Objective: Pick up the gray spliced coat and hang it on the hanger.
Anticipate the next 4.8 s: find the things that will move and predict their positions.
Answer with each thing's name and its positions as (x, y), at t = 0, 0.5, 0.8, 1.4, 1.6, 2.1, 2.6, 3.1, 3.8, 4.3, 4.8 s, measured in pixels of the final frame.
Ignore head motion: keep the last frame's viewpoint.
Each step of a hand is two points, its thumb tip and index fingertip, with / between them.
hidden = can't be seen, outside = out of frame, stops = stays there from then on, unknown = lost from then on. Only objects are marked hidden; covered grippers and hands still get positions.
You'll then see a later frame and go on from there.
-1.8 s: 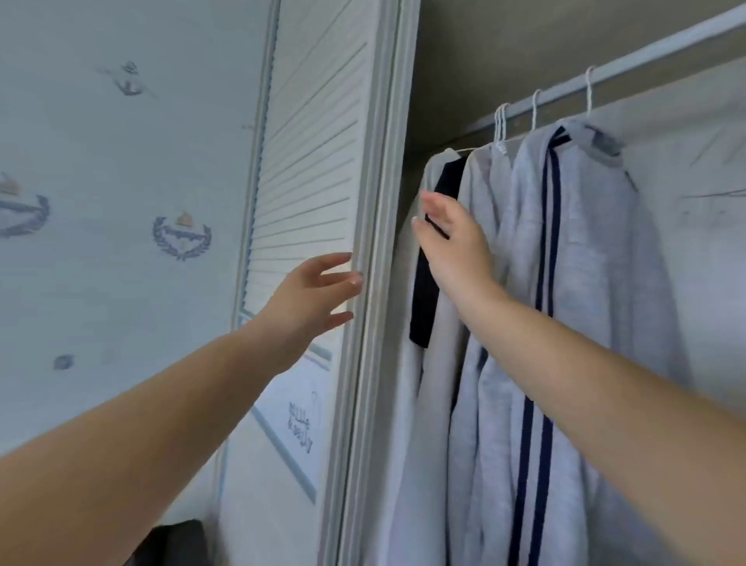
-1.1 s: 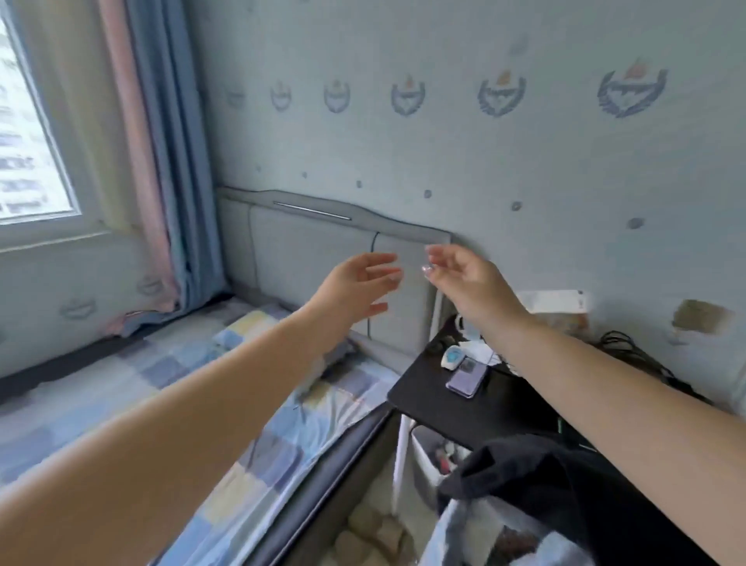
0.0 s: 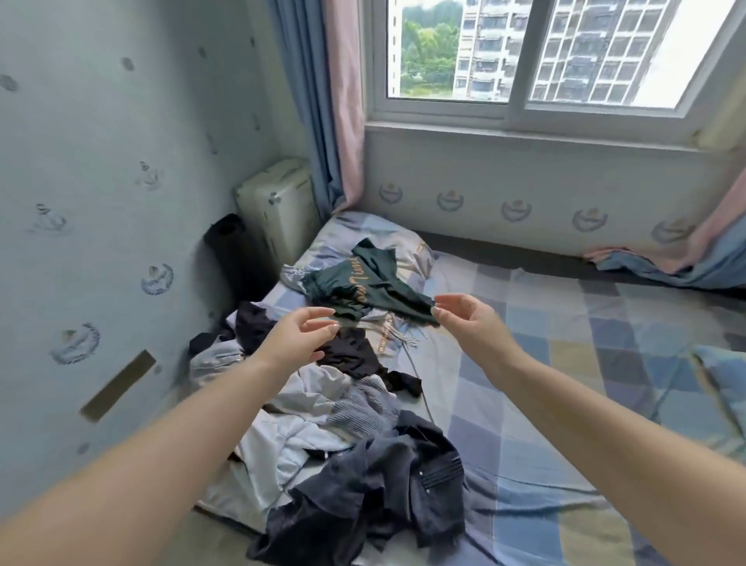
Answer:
gray spliced coat: (326, 399) (326, 399) (326, 399) (302, 406) (303, 406) (288, 415) (309, 408) (299, 339) (309, 305) (333, 270) (523, 330)
left hand: (335, 324)/(336, 313) (253, 302)/(254, 294) (218, 321)/(221, 316) (215, 376)/(210, 350) (216, 381)/(220, 377) (249, 376)/(242, 383) (222, 375)/(220, 371) (177, 275)/(188, 274) (235, 157)/(234, 156) (231, 2)/(244, 13) outside
right hand: (432, 306)/(430, 298) (340, 298)/(341, 293) (294, 321)/(298, 318) (252, 369)/(251, 355) (249, 383)/(244, 364) (257, 390)/(252, 374) (311, 351)/(316, 349) (299, 264)/(304, 267) (215, 105)/(230, 119) (313, 148)/(319, 151) (598, 48)/outside

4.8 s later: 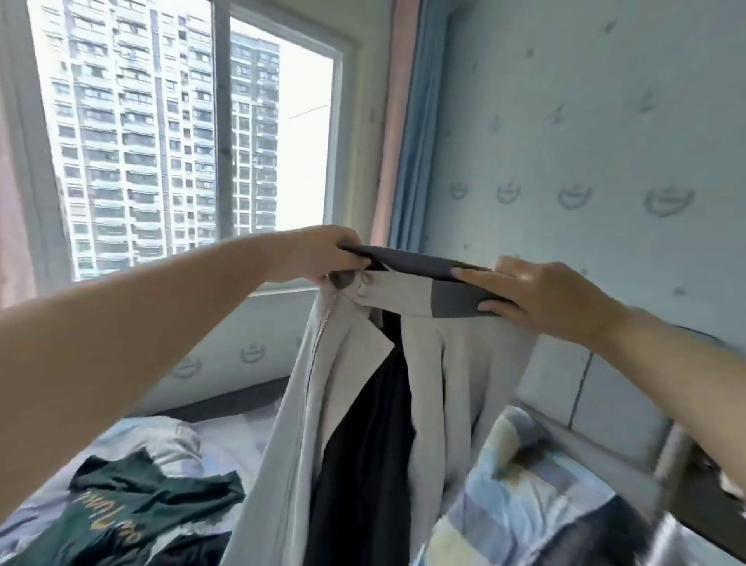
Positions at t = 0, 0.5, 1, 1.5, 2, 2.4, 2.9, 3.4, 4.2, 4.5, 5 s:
gray spliced coat: (385, 420) outside outside outside hidden hidden hidden hidden hidden hidden hidden
left hand: (365, 264)/(357, 267) outside outside unknown
right hand: (485, 309)/(463, 273) outside unknown

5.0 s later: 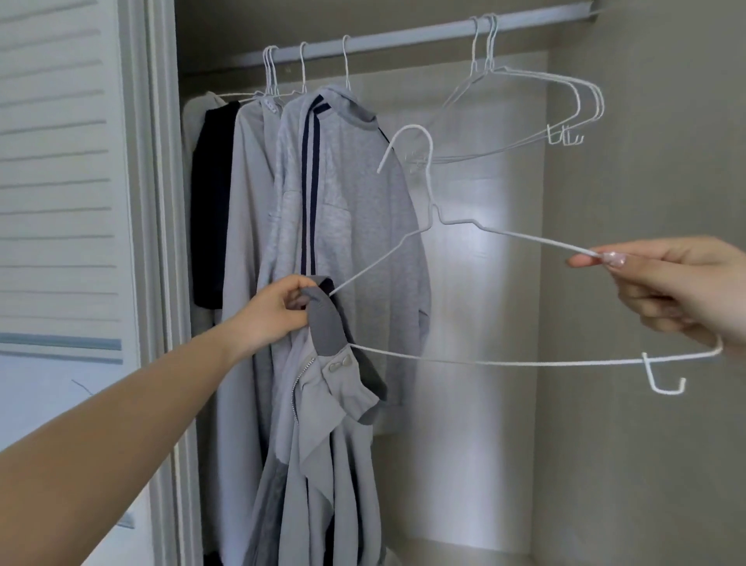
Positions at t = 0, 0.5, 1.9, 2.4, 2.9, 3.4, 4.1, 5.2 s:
gray spliced coat: (326, 443) (345, 458) (368, 489) (385, 506) (420, 495) (409, 476) (516, 438) (474, 283)
white wire hanger: (466, 292) (400, 338) (320, 368) (332, 402) (397, 355) (431, 352) (490, 276) (462, 149)
left hand: (312, 318)/(321, 297) (350, 297)/(350, 277) (294, 329)/(293, 326) (320, 382)/(318, 370) (385, 329)/(397, 309) (318, 301)/(328, 291) (414, 301)/(412, 284) (431, 198)/(417, 166)
right hand: (625, 249)/(566, 257) (487, 307)/(466, 315) (471, 423)/(485, 419) (495, 403)/(499, 398) (424, 353)/(446, 366) (478, 350)/(490, 371) (538, 236)/(545, 255) (465, 144)/(465, 152)

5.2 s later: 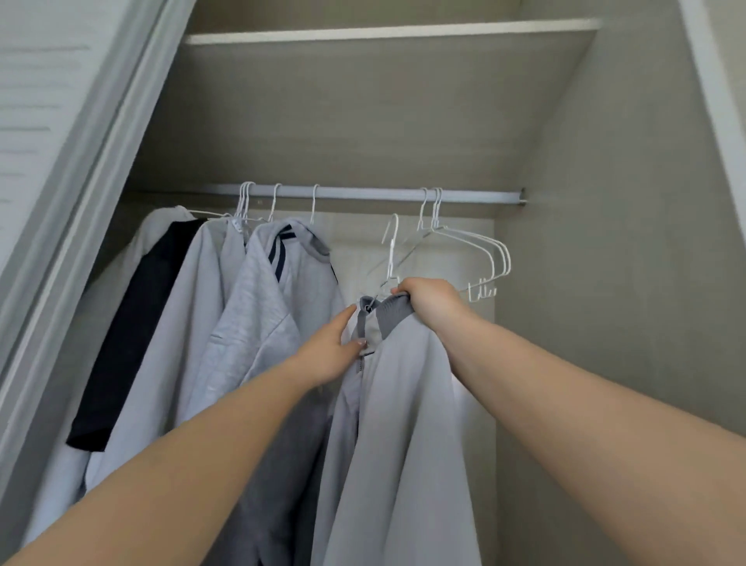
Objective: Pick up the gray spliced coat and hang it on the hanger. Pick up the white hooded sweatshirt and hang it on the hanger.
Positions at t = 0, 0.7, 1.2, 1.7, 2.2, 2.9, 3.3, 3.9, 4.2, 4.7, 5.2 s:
gray spliced coat: (402, 443) (355, 322) (344, 346) (283, 372) (272, 430) outside hidden hidden hidden hidden hidden
white wire hanger: (392, 298) (351, 220) (337, 237) (333, 240) (333, 240) hidden hidden hidden hidden hidden hidden
left hand: (363, 338)/(355, 303) (348, 248)/(347, 231) (351, 271)/(346, 247) (276, 297)/(282, 277) (261, 344)/(261, 329) unknown
right hand: (396, 292)/(394, 301) (359, 212)/(355, 221) (334, 231)/(328, 245) (268, 283)/(287, 278) (273, 321)/(306, 295) unknown

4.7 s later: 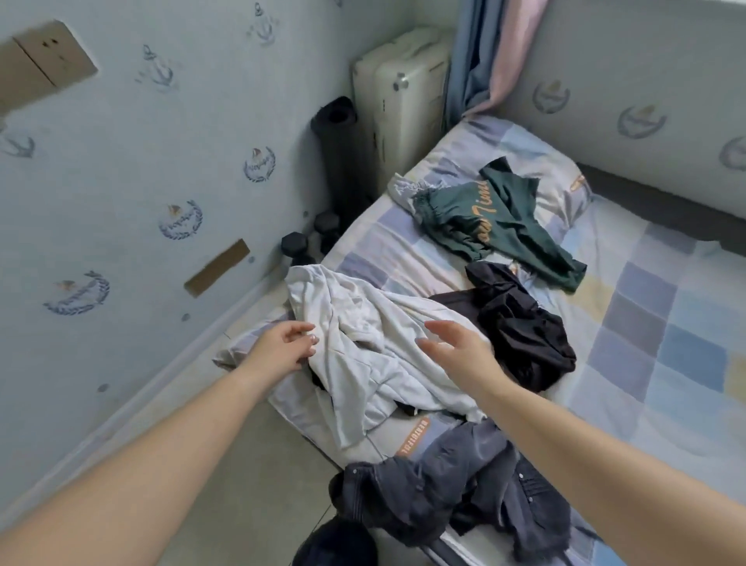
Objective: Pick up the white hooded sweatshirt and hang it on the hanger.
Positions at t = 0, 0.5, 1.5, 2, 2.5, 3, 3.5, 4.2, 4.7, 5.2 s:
white hoodie with blue lettering: (373, 350) (366, 346) (377, 265) (516, 240) outside outside hidden hidden hidden hidden
left hand: (311, 337)/(315, 328) (320, 328)/(303, 318) (325, 281)/(328, 270) (549, 86)/(550, 94) unknown
right hand: (414, 337)/(421, 322) (359, 338)/(367, 316) (432, 125)/(416, 119) outside unknown

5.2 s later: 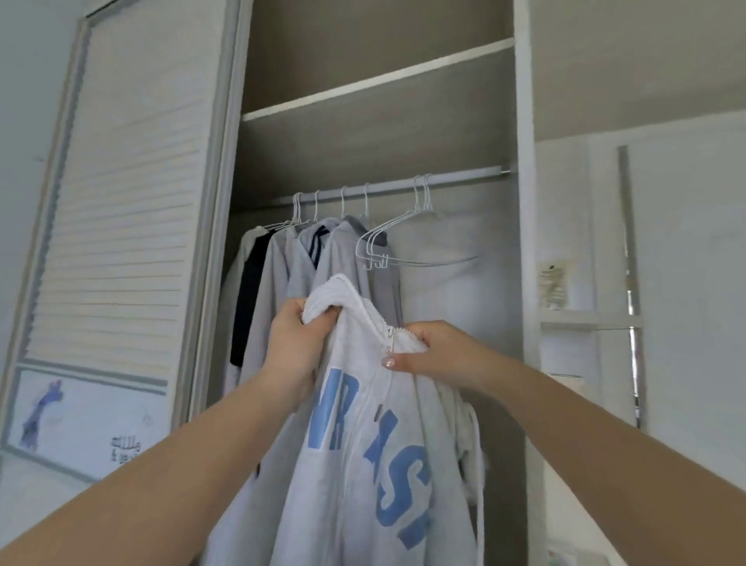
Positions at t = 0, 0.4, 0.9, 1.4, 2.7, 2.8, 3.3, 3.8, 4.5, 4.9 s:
white hoodie with blue lettering: (373, 449) (369, 397) (339, 351) (327, 330) (335, 356) (330, 368) (271, 459) (236, 493) (227, 492) (219, 520)
white wire hanger: hidden (402, 246) (397, 244) (401, 238) (385, 249) (381, 268) (361, 345) (316, 379) (286, 382) (249, 392)
left hand: (336, 305)/(331, 308) (347, 299)/(340, 301) (328, 287)/(322, 288) (320, 289)/(316, 288) (326, 295)/(323, 293) (324, 302)/(320, 300) (278, 352)/(276, 351) (250, 381)/(246, 378) (267, 355)/(276, 337) (230, 371)/(238, 331)
right hand: (378, 359)/(388, 361) (373, 312)/(381, 314) (360, 244)/(359, 235) (366, 246)/(371, 236) (418, 248)/(405, 229) (416, 261)/(405, 250) (446, 322)/(416, 311) (417, 348)/(391, 342) (261, 489)/(265, 450) (304, 510)/(312, 517)

